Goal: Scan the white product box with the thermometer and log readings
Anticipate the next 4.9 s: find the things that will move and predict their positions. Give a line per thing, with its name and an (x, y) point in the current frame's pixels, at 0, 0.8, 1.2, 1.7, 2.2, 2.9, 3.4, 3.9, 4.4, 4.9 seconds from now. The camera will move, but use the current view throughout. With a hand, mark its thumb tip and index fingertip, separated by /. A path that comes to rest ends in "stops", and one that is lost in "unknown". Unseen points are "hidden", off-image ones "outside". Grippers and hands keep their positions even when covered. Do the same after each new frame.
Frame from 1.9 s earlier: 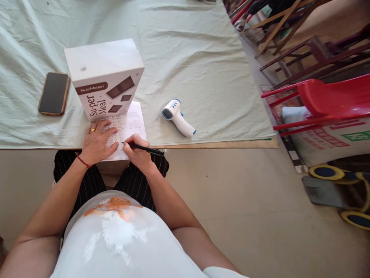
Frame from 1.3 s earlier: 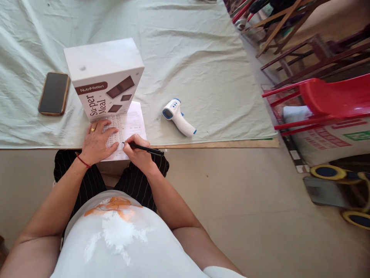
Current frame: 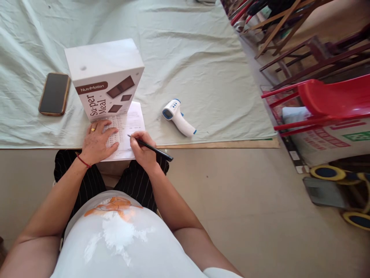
white Super Meal box: (105, 81) (102, 83) (108, 96) (109, 100) (111, 101) (111, 102) (110, 102) (111, 102) (111, 103) (108, 101)
black pen: (150, 148) (131, 126) (139, 119) (141, 124) stops
white and blue infrared thermometer: (178, 117) (178, 117) (178, 117) (172, 117) (124, 144) (122, 144) (120, 144) (121, 145) (122, 146) (159, 126)
left hand: (116, 142)/(116, 133) (101, 116)/(83, 93) (90, 116)/(88, 102) (102, 128)/(96, 107) (102, 130)/(96, 107) (102, 130)/(97, 110) (102, 130)/(97, 109) (102, 130)/(96, 108) stops
right hand: (132, 138)/(130, 138) (119, 140)/(124, 129) (134, 136)/(131, 128) (167, 125)/(172, 119) (113, 155)/(116, 153) (107, 155)/(113, 150) (106, 153)/(112, 153) (107, 154)/(112, 153) (107, 154)/(113, 153) (146, 140)/(148, 135)

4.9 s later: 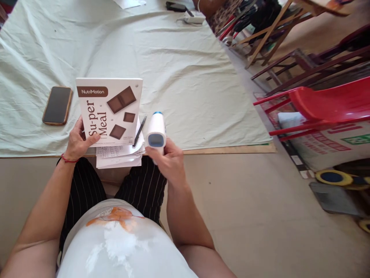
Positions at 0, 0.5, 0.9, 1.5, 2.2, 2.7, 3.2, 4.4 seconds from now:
white Super Meal box: (109, 111) (100, 100) (107, 98) stops
black pen: (139, 131) (139, 131) (139, 131) (176, 153) (147, 156) (143, 158) stops
white and blue infrared thermometer: (157, 134) (176, 124) (176, 127) stops
left hand: (102, 137)/(95, 118) (99, 134)/(79, 111) (96, 130)/(85, 133) (112, 149)/(109, 141) (114, 154)/(117, 145) stops
right hand: (145, 147)/(148, 142) (173, 133)/(176, 126) (148, 131)/(140, 125) (160, 143)/(159, 137) (126, 152)/(127, 154) stops

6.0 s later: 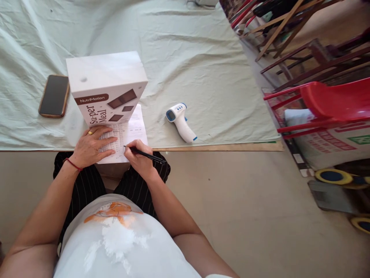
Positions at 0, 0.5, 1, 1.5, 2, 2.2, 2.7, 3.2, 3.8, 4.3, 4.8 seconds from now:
white Super Meal box: (107, 87) (107, 87) (111, 95) (114, 104) (115, 105) stops
black pen: (145, 154) (158, 147) (148, 155) (146, 149) (144, 124) stops
white and blue infrared thermometer: (180, 122) (180, 122) (180, 122) (180, 122) (179, 121) (182, 118) (143, 151) (127, 152) stops
left hand: (113, 149)/(116, 139) (111, 147)/(109, 143) unknown
right hand: (129, 149)/(128, 151) (137, 139)/(137, 141) (137, 139)/(134, 136) (142, 137)/(139, 126) (165, 119)/(169, 106) (173, 125)/(180, 120) (126, 163)/(130, 155) (113, 160)/(116, 156) stops

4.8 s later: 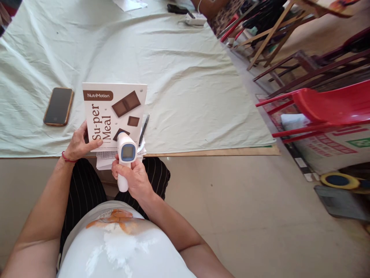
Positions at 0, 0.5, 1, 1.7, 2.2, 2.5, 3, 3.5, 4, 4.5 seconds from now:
white Super Meal box: (114, 116) (114, 116) (113, 116) (114, 118) (104, 101) stops
black pen: (143, 130) (143, 130) (143, 130) (143, 130) (143, 130) (143, 130) (184, 148) (144, 156) (149, 157) (145, 159)
white and blue infrared thermometer: (125, 157) (126, 157) (127, 158) (178, 127) (181, 127) stops
left hand: (105, 142)/(101, 126) (104, 142)/(101, 125) (104, 142)/(100, 125) (104, 144)/(97, 126) (100, 134)/(83, 112) (100, 131)/(84, 112) (113, 151)/(76, 120) (115, 151)/(80, 122) (116, 151)/(81, 123) (116, 151)/(83, 123)
right hand: (112, 164)/(117, 162) (112, 165)/(117, 163) (113, 165)/(118, 163) (172, 133)/(181, 126) (166, 128)/(163, 124) (151, 129)/(142, 124) (169, 139)/(172, 136) (127, 149)/(127, 148) (130, 153)/(132, 157) (128, 155)/(129, 158)

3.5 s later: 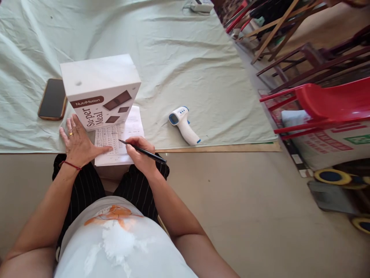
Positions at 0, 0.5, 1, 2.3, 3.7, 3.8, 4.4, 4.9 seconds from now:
black pen: (143, 151) (148, 153) (144, 155) (145, 154) (147, 155) (146, 156) (153, 152) (138, 130)
right hand: (126, 145)/(125, 143) (129, 148)/(131, 152) (126, 150)/(128, 153) (127, 149)/(128, 153) (129, 149)/(130, 153) (128, 149)/(130, 153) (133, 146)/(133, 148) (143, 127)/(137, 115)

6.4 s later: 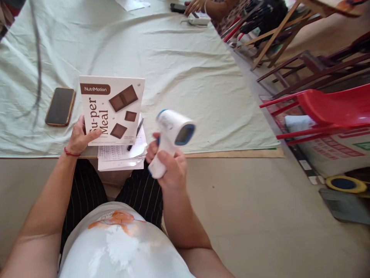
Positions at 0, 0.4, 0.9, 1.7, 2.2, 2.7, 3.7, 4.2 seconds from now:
white and blue infrared thermometer: (171, 140) (125, 155) (124, 151) (122, 151) (122, 151) (122, 151) (122, 151) (174, 125)
right hand: (155, 149)/(151, 138) (116, 163)/(116, 160) (114, 159)/(116, 158) (112, 158)/(115, 156) (112, 158)/(115, 156) (112, 158)/(114, 156) (112, 158)/(114, 157) (160, 137)/(167, 128)

